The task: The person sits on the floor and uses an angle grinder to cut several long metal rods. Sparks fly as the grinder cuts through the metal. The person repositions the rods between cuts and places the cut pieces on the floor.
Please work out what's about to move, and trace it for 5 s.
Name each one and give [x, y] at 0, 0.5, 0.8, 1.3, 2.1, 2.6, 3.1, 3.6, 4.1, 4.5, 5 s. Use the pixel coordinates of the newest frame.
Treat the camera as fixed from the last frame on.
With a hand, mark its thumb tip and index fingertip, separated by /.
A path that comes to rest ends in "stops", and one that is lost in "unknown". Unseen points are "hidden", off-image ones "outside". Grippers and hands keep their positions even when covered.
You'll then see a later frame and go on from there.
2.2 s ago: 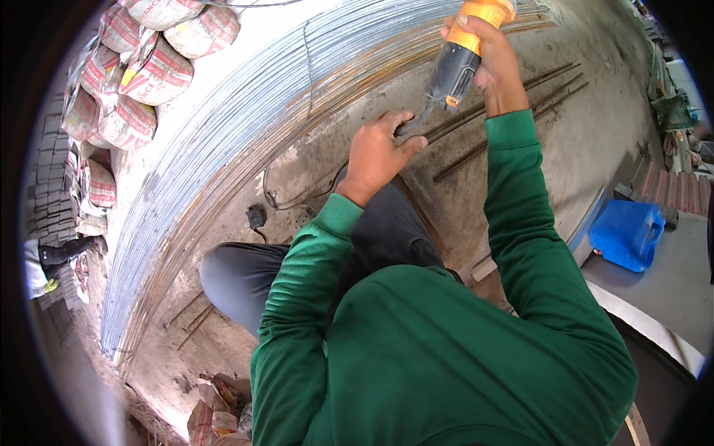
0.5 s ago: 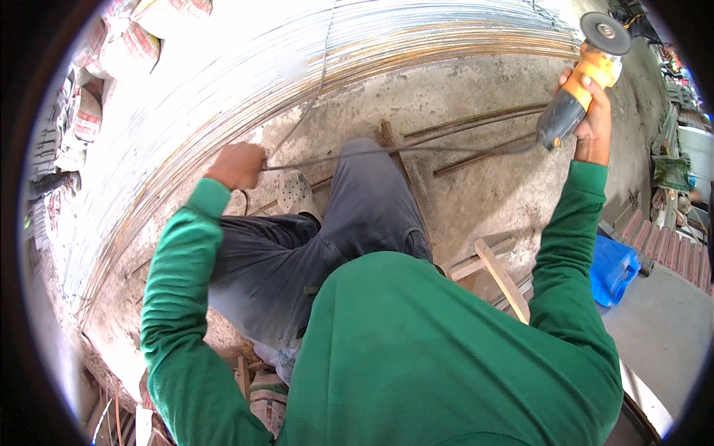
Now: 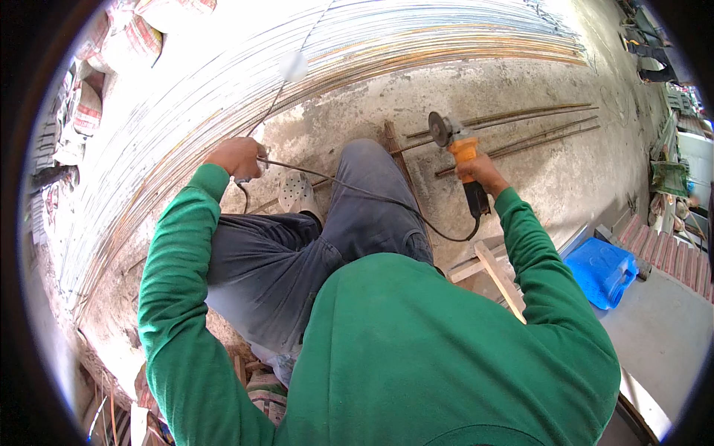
orange and black angle grinder: [463, 156] [447, 171] [445, 171] [444, 170] [443, 171] [443, 172] [444, 170] [444, 168] stops
black power cord: [329, 178] [304, 187] [298, 186] [303, 185] [305, 184] [305, 184] [305, 183] [306, 183] [300, 186] [295, 192] [293, 192]
left hand: [250, 172]/[251, 160] [285, 100]/[279, 71] [289, 98]/[277, 64] [289, 108]/[272, 78] [295, 109]/[276, 78] [290, 109]/[275, 78] [289, 108]/[275, 76] [289, 105]/[275, 74] [288, 99]/[277, 70] stops
right hand: [458, 168]/[459, 162] [441, 181]/[444, 176] [439, 183]/[442, 175] [438, 183]/[441, 174] [437, 184]/[440, 177] [437, 182]/[439, 176] [434, 177]/[439, 175] stops

